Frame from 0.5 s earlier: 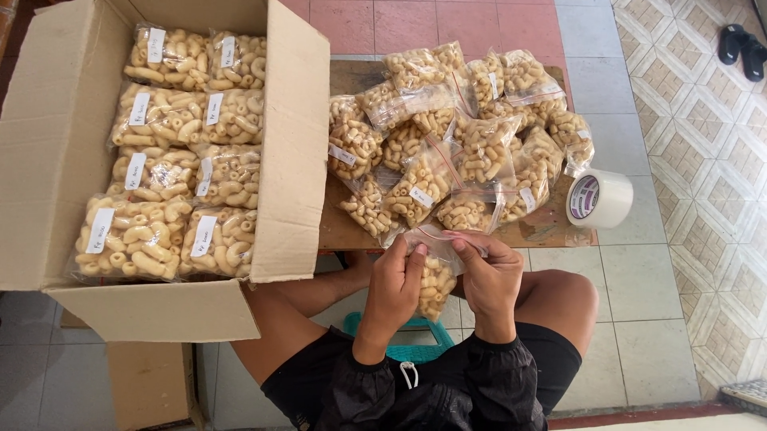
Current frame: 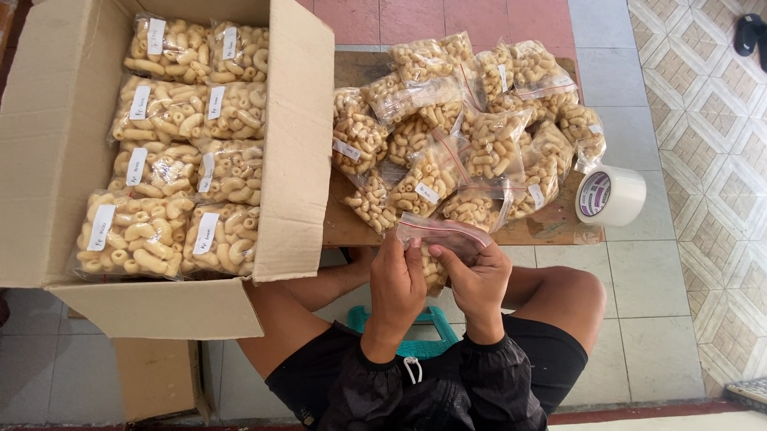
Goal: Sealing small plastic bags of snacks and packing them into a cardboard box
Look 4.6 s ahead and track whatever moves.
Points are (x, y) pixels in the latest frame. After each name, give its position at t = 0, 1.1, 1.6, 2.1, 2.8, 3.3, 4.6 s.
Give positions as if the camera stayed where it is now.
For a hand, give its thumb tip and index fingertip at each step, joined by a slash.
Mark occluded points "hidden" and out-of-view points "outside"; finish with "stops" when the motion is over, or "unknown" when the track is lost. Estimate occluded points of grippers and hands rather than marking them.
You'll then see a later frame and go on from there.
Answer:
small clear zip bag of snacks: (435, 256) (439, 262) (440, 266) (450, 271) (419, 251) (404, 219) (105, 165)
left hand: (412, 242)/(406, 217) (416, 248)/(420, 239) (418, 250)/(424, 254) (447, 279)/(435, 230) (402, 230)/(401, 209) (388, 258)/(365, 209) (135, 200)/(108, 162)
right hand: (432, 249)/(450, 224) (473, 241)/(491, 224) (438, 262)/(462, 211) (457, 246)/(458, 248) (420, 274)/(425, 238) (435, 240)/(453, 189) (120, 156)/(37, 117)

